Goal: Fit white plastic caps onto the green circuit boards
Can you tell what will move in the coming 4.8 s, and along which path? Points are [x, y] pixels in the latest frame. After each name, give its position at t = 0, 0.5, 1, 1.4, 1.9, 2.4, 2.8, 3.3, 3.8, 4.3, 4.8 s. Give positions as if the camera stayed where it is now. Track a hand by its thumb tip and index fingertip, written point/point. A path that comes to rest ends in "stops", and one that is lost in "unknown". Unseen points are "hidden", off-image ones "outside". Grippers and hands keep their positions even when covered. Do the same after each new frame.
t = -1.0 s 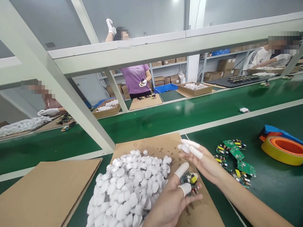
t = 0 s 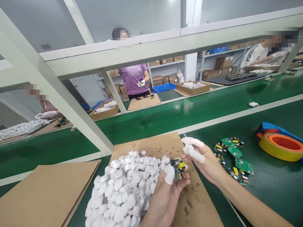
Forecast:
green circuit board with yellow transformer: [179, 168] [181, 172] [191, 189] [197, 207] [189, 191] [193, 192] [199, 201] [195, 192] [192, 193] [194, 200] [192, 201]
white plastic cap: [188, 149] [187, 167] [201, 189] [208, 207] [196, 186] [202, 195] [207, 202] [204, 199] [199, 201] [200, 203] [201, 205]
left hand: [173, 163]/[181, 161] [179, 172]/[179, 156] [199, 206]/[190, 174] outside/[193, 174] [190, 196]/[200, 191] [212, 222]/[185, 186] outside/[193, 179] [215, 225]/[197, 187] [202, 216]/[199, 172] outside/[209, 193] [191, 223]/[194, 180]
right hand: [187, 149]/[185, 143] [189, 173]/[187, 157] [209, 188]/[194, 167] [226, 222]/[193, 192] [216, 207]/[188, 174] [210, 208]/[195, 194] [220, 220]/[194, 183] outside/[199, 201] [212, 196]/[196, 191] unknown

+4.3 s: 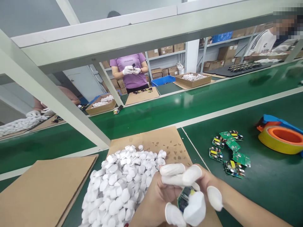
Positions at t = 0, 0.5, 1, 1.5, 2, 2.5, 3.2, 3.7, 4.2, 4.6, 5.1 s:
green circuit board with yellow transformer: [186, 201] [185, 199] [186, 189] [176, 176] [177, 178] [179, 179] [183, 189] [179, 180] [177, 177] [177, 184] [179, 187]
white plastic cap: [192, 203] [193, 204] [192, 196] [176, 168] [176, 168] [179, 170] [184, 179] [178, 171] [177, 169] [176, 175] [180, 179]
left hand: outside/[203, 192] [182, 224]/[188, 177] [194, 219]/[192, 183] [171, 167]/[177, 163] [175, 168]/[179, 167] [180, 170]/[182, 169] [186, 179]/[190, 178] [173, 170]/[180, 166] [175, 167]/[182, 166] [170, 173]/[181, 168] [176, 174]/[182, 167]

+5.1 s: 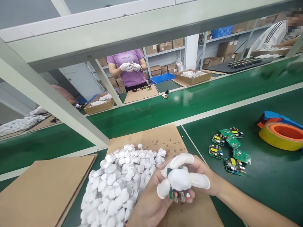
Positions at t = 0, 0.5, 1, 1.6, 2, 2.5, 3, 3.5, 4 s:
green circuit board with yellow transformer: [178, 187] [178, 184] [181, 184] [186, 191] [181, 193] [183, 193] [185, 190] [188, 186] [185, 189]
white plastic cap: [179, 179] [179, 175] [182, 176] [186, 183] [183, 188] [185, 187] [188, 186] [190, 181] [187, 181]
left hand: [176, 174]/[181, 167] [176, 169]/[182, 166] [173, 177]/[182, 175] [174, 185]/[185, 182] [181, 185]/[185, 167] [177, 189]/[188, 172] [186, 190]/[188, 173] [192, 184]/[186, 179] [185, 179]/[186, 168]
right hand: [188, 183]/[173, 171] [184, 180]/[171, 163] [185, 190]/[171, 164] [190, 187]/[167, 168] [189, 203]/[169, 185] [187, 197]/[172, 186] [180, 200]/[173, 186] [178, 196]/[178, 187] [182, 195]/[170, 185]

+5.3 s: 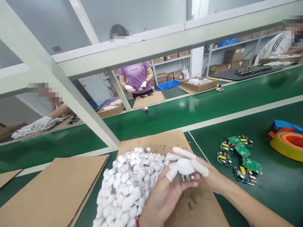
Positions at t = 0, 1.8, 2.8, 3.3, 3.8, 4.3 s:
green circuit board with yellow transformer: [186, 173] [256, 101] stops
white plastic cap: [185, 166] [257, 100] stops
green circuit board with yellow transformer: [224, 159] hidden [186, 167] [211, 192] [205, 188] [211, 196]
small clump of white plastic caps: [167, 161] [167, 161] [167, 161] [169, 161] stops
left hand: [179, 163]/[191, 163] [186, 170]/[192, 167] [178, 167]/[181, 161] [200, 178]/[207, 182] [197, 178]/[202, 178] [202, 183]/[204, 183]

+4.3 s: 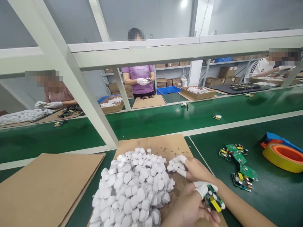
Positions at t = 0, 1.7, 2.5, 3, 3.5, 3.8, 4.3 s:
green circuit board with yellow transformer: [214, 200] [210, 195] [184, 169] [170, 155] [179, 161] [186, 167] [183, 166]
white plastic cap: hidden hidden [184, 176] [190, 156] [191, 158] [194, 159] [194, 163]
small clump of white plastic caps: [173, 165] [182, 164] [184, 161] stops
right hand: [180, 170]/[177, 167] [183, 166]/[189, 168] [186, 181]/[188, 180] [188, 160]/[183, 153] [190, 159]/[182, 152] [188, 162]/[180, 152] [190, 165]/[182, 152]

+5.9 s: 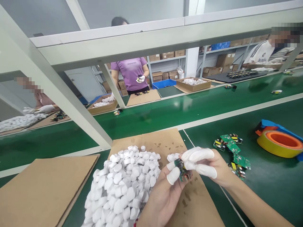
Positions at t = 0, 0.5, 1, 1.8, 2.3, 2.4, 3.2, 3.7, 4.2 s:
green circuit board with yellow transformer: [183, 170] [188, 173] [195, 192] [192, 184] [192, 183] [193, 182] [187, 177] [186, 177] [183, 174]
white plastic cap: [190, 165] [192, 171] [207, 202] [202, 191] [198, 187] [199, 186] [191, 171] [188, 170] [184, 167]
left hand: [180, 166]/[179, 155] [188, 174]/[187, 160] [203, 223]/[194, 177] [198, 200]/[200, 179] [202, 197]/[196, 173] [202, 198]/[192, 166] [188, 168]/[192, 168] [183, 166]/[185, 163] [177, 162]/[185, 160]
right hand: [195, 168]/[191, 162] [196, 173]/[195, 171] [223, 213]/[175, 164] [208, 204]/[189, 194] [194, 199]/[186, 191] [193, 204]/[186, 191] [185, 181]/[174, 177] [188, 179]/[170, 160] [188, 177]/[172, 155]

